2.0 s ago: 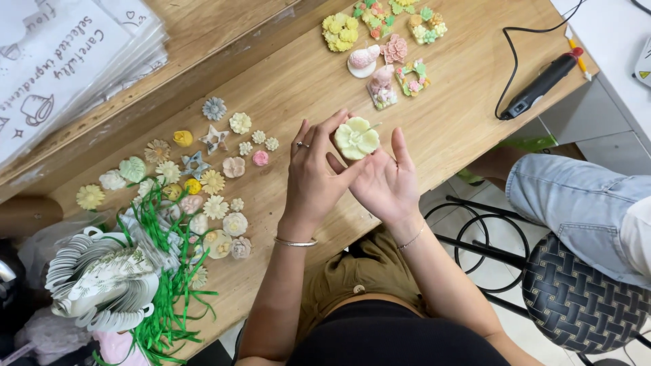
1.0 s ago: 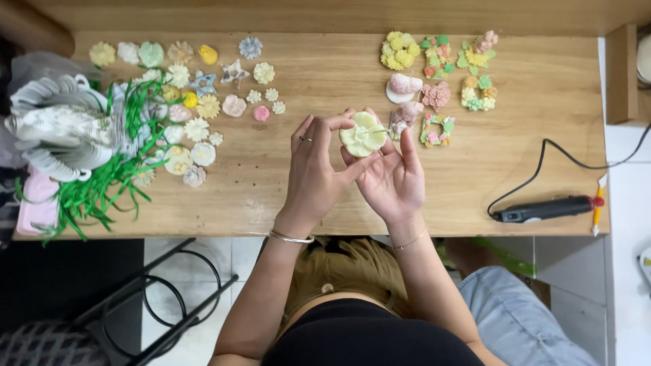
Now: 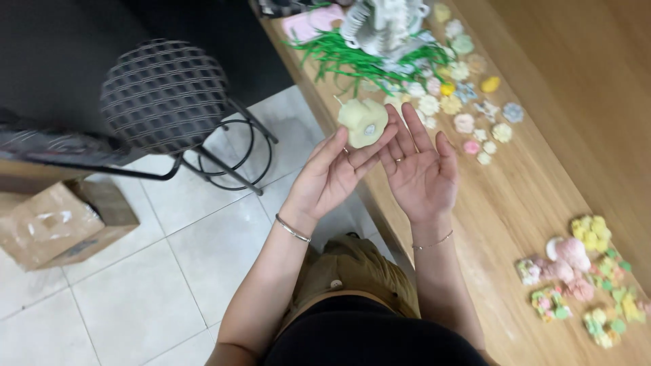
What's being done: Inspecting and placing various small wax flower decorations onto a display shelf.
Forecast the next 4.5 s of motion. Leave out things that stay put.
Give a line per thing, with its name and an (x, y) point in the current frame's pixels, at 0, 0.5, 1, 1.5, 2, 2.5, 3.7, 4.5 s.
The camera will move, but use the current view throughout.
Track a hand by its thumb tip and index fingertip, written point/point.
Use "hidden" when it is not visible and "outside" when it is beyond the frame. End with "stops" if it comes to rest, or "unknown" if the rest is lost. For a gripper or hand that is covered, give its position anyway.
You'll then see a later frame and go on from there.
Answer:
pale green wax flower candle: (362, 121) (91, 193) outside outside outside outside outside outside
left hand: (341, 129)/(371, 111) (81, 219)/(92, 179) outside outside outside outside outside outside
right hand: (442, 135)/(406, 107) (191, 145)/(151, 142) outside outside outside outside outside outside

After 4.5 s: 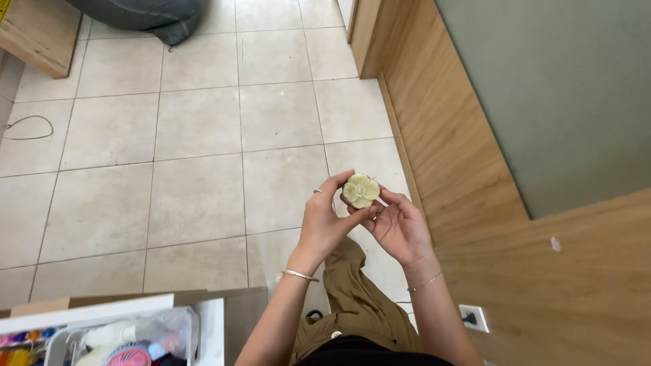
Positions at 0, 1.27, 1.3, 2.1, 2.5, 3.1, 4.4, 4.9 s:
pale green wax flower candle: (360, 190) outside outside outside outside outside outside outside
left hand: (370, 210)/(352, 171) outside outside outside outside outside outside outside
right hand: (389, 192)/(366, 181) outside outside outside outside outside outside outside

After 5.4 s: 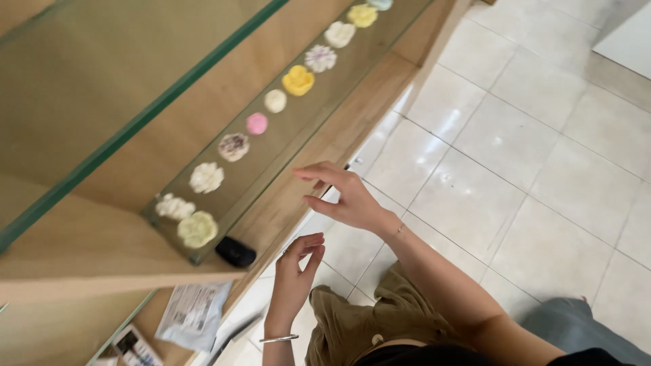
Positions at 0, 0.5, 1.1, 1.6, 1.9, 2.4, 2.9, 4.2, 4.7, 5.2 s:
left hand: (322, 248)/(321, 238) (510, 167)/(504, 155) (636, 112)/(628, 98) outside outside outside outside outside outside outside
right hand: (307, 201)/(295, 172) (577, 154)/(580, 138) outside outside outside outside outside outside outside outside

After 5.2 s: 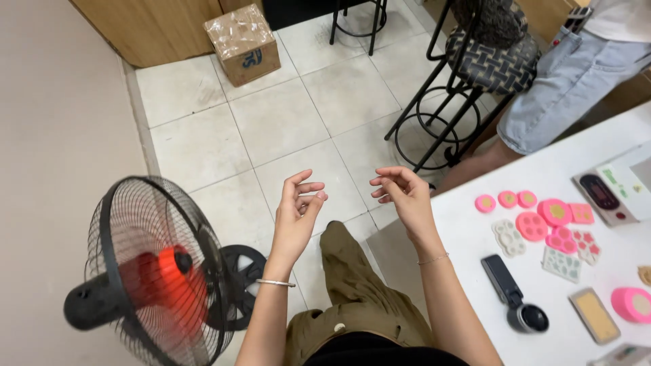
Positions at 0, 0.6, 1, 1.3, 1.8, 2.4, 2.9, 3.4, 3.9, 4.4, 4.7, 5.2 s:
left hand: (321, 192)/(310, 172) (340, 39)/(339, 33) outside outside outside outside outside outside outside outside outside outside
right hand: (385, 178)/(379, 171) (385, 31)/(380, 29) outside outside outside outside outside outside outside outside outside outside

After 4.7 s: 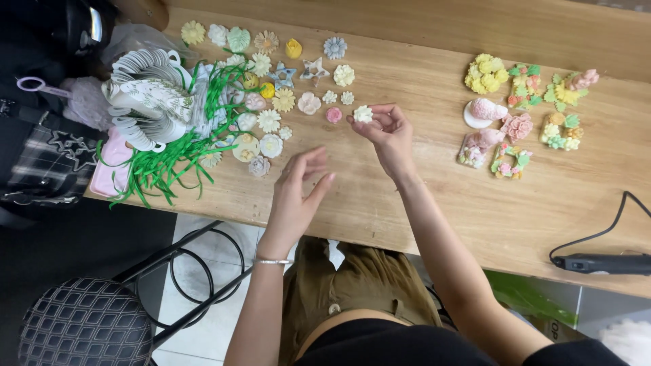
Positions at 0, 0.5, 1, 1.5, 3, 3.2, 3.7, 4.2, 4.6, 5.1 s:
small white wax flower: (362, 114) (380, 151) (378, 150) (378, 153) (357, 152) (327, 158) (241, 222) outside outside outside
left hand: (333, 177)/(324, 148) (384, 174)/(388, 136) (376, 168)/(372, 136) (363, 148)/(374, 139) (362, 166)/(348, 137) (339, 167)/(318, 143) (265, 215)/(231, 205) outside outside outside
right hand: (362, 124)/(370, 111) (389, 151)/(392, 116) (403, 147)/(395, 118) (400, 162)/(398, 128) (381, 149)/(361, 126) (354, 150)/(328, 135) (293, 177)/(256, 182) outside outside outside

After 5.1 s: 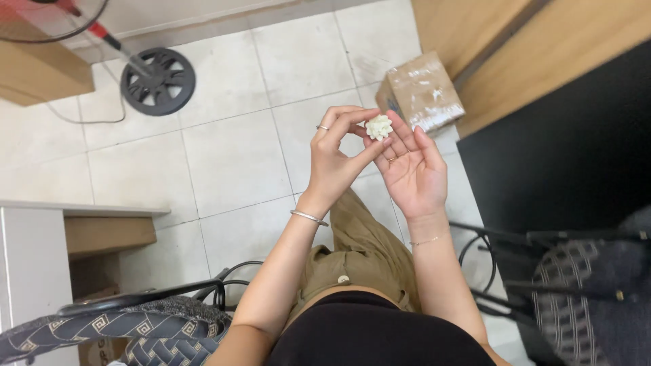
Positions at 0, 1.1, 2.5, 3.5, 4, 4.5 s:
small white wax flower: (378, 127) outside outside outside outside outside
left hand: (386, 141)/(375, 112) outside outside outside outside outside
right hand: (421, 129)/(391, 114) (2, 2)/outside outside outside outside outside

